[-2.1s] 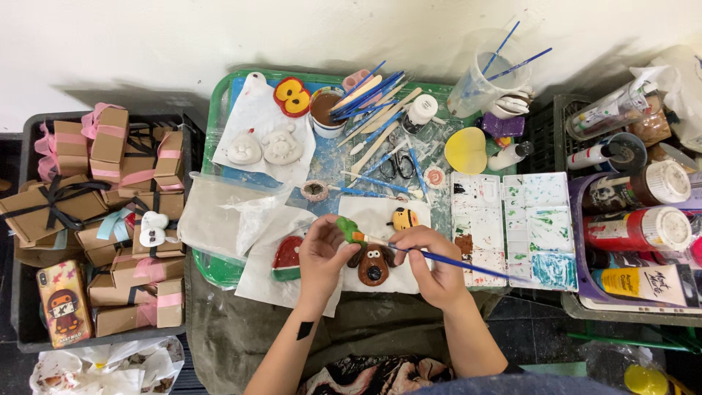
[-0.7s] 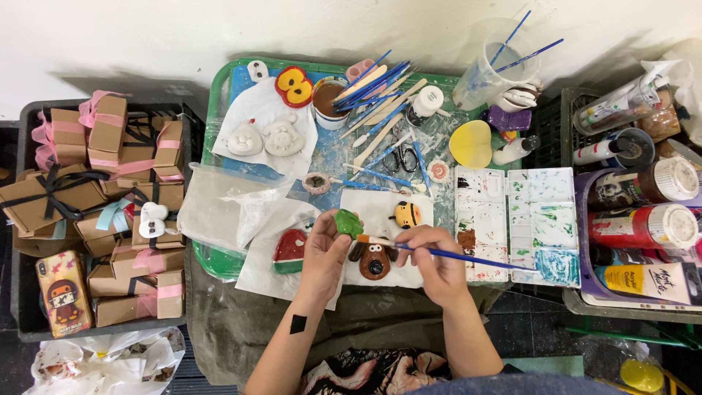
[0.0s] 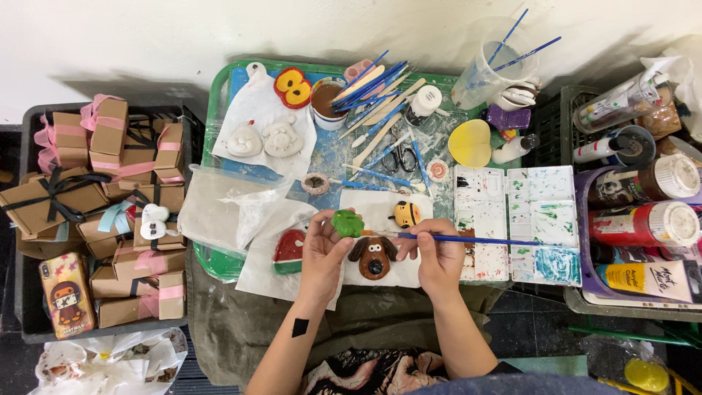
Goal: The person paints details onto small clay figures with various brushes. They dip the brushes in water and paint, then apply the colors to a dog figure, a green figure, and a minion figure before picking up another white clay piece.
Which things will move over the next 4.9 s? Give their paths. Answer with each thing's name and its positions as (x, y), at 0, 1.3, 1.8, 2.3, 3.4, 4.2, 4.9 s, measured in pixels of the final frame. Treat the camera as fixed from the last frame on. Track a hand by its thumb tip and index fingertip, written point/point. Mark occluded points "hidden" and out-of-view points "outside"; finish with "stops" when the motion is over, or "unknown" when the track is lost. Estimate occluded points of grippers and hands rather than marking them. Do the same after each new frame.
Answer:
long blue-handled paintbrush: (452, 238) (447, 239) (463, 250) (460, 255) (451, 265) (454, 272) (473, 258)
left hand: (353, 240)/(338, 213) (345, 234)/(361, 216) (346, 236)/(360, 216) (343, 232)/(356, 213) (343, 232)/(359, 217) (346, 232)/(355, 216) (350, 224)/(355, 210)
right hand: (424, 234)/(417, 232) (428, 235)/(419, 234) (440, 238)/(431, 238) (439, 244)/(430, 243) (419, 255)/(413, 248) (416, 251)/(410, 245) (440, 235)/(435, 229)

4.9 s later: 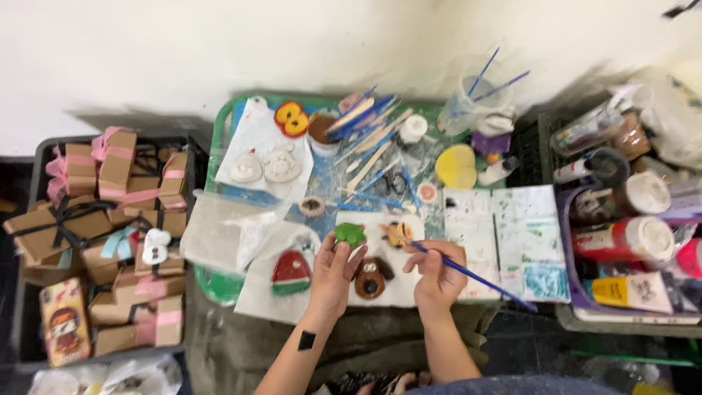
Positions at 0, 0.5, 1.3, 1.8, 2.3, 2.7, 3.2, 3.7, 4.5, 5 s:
green clay figure: (350, 235) (354, 223) (368, 226) (369, 226) (371, 229) (368, 231) (369, 234) (367, 232) stops
long blue-handled paintbrush: (461, 269) (464, 258) (453, 273) (454, 269) (454, 266) (457, 274) (461, 262) (460, 264) (449, 271) (449, 291)
left hand: (345, 240)/(350, 227) (347, 232)/(357, 221) (362, 234)/(372, 222) (361, 233)/(372, 220) (365, 236)/(373, 222) (371, 246)/(361, 222) (371, 247)/(363, 224) (370, 245)/(358, 225) (359, 238)/(359, 227) (356, 238)/(353, 227)
right hand: (429, 248)/(424, 243) (434, 239)/(436, 239) (425, 258)/(427, 253) (425, 255)/(426, 251) (427, 254)/(428, 251) (426, 261)/(427, 258) (431, 250)/(431, 248) (433, 252)/(431, 249) (419, 261)/(420, 257) (407, 266)/(410, 264)

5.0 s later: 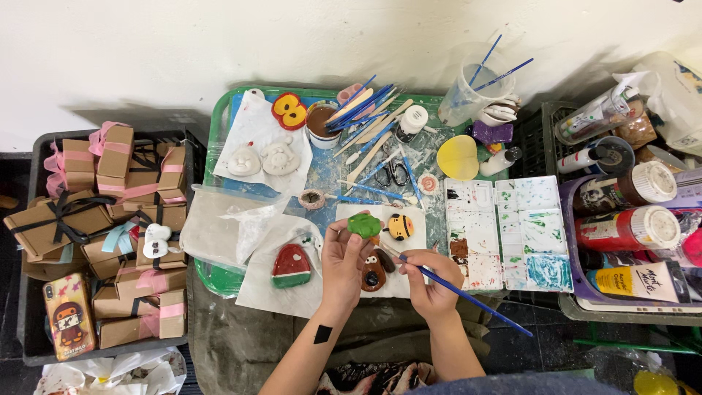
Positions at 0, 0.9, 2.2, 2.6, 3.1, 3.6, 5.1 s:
green clay figure: (364, 226) (366, 228) (363, 230) (365, 231) (364, 233) (362, 240) (367, 240)
long blue-handled paintbrush: (451, 287) (460, 288) (449, 264) (447, 268) (467, 263) (467, 250) (466, 288)
left hand: (357, 234)/(353, 223) (362, 239)/(356, 224) (352, 236)/(355, 224) (356, 238)/(357, 224) (356, 243)/(354, 223) (362, 257)/(349, 229) (374, 257)/(351, 234)
right hand: (408, 263)/(411, 261) (410, 260)/(411, 258) (419, 254)/(419, 250) (419, 256)/(417, 254) (438, 253)/(435, 250) (441, 244)/(435, 244) (417, 270)/(417, 267)

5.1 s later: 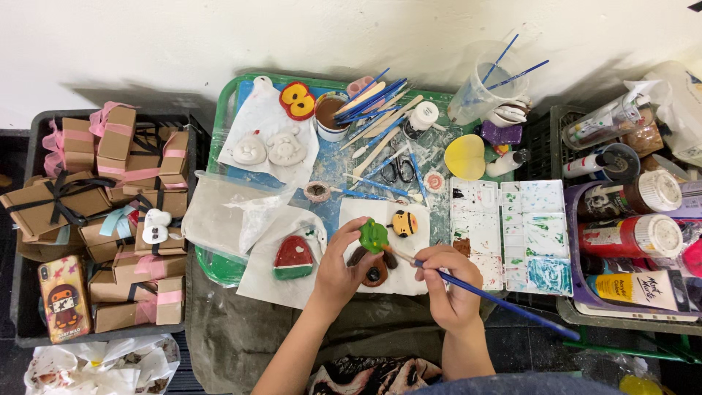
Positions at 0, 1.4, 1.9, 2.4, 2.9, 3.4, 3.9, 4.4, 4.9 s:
green clay figure: (374, 236) (373, 257) (374, 263) (372, 254) (374, 256) (371, 256) (376, 262) (383, 276) (383, 272)
long blue-handled paintbrush: (474, 290) (484, 248) (459, 226) (453, 223) (459, 214) (471, 230) (440, 201) (419, 182) (412, 184)
left hand: (379, 253)/(359, 229) (375, 277)/(352, 238) (369, 282)/(357, 240) (370, 272)/(355, 238) (372, 271)/(363, 241) (367, 274)/(355, 235) (368, 279)/(363, 237) (373, 291)/(378, 247) (372, 286)/(378, 253)
right hand: (424, 269)/(424, 266) (464, 242)/(455, 242) (429, 233)/(422, 237) (418, 234)/(412, 240) (420, 225)/(414, 231) (439, 235)/(431, 238) (412, 214)/(406, 223) (395, 210)/(396, 222) (393, 209)/(396, 219)

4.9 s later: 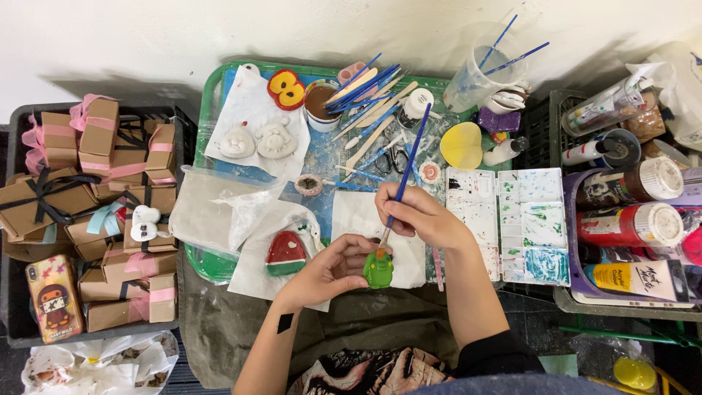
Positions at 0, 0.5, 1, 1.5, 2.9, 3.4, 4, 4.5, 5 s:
green clay figure: (378, 269) (361, 228) (367, 225) (365, 240) (357, 211) (361, 207) stops
long blue-handled paintbrush: (406, 178) (469, 199) (482, 236) (473, 229) (480, 244) (556, 252) (547, 265) (552, 267) (389, 196)
left hand: (367, 284)/(373, 249) (354, 248)/(349, 213) (366, 243)/(356, 210) (361, 260)/(350, 225) (364, 230)/(347, 186) (261, 252)/(248, 240) (262, 259)/(249, 245) (263, 259)/(258, 250) (287, 241)/(275, 226)
right hand: (387, 204)/(390, 215) (436, 191)/(431, 193) (441, 221)/(438, 222) (434, 222)/(430, 225) (439, 230)/(441, 228) (532, 234)/(533, 234) (522, 244)/(526, 246) (525, 246)/(526, 249) (383, 205)/(388, 203)

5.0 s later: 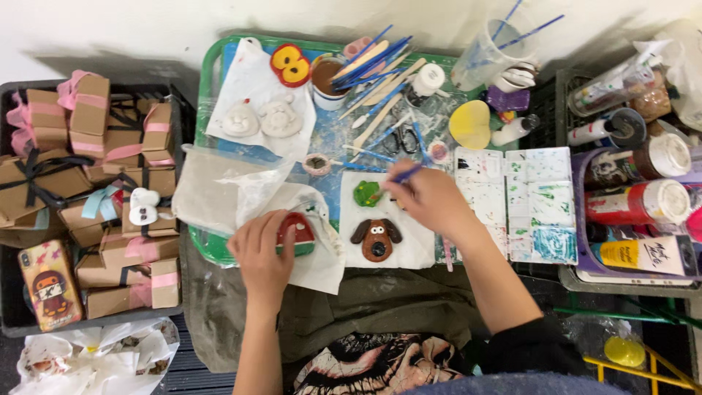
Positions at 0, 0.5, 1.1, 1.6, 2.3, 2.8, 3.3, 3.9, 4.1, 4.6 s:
long blue-handled paintbrush: (397, 180) (317, 169) (312, 156) (312, 155) (345, 135) (356, 113) (336, 132) (377, 116) (397, 116) (445, 155)
left hand: (293, 226)/(281, 211) (275, 248)/(264, 217) (276, 251)/(262, 219) (276, 252)/(263, 220) (275, 253)/(263, 220) (274, 253)/(263, 220) (276, 254)/(263, 220) stops
right hand: (391, 189)/(395, 187) (328, 190)/(326, 175) (320, 180)/(320, 168) (323, 178)/(325, 167) (339, 168)/(346, 164) (343, 143)/(353, 142) (330, 163)/(334, 160) (360, 138)/(364, 140) (374, 138)/(379, 143) (408, 161)/(410, 167)

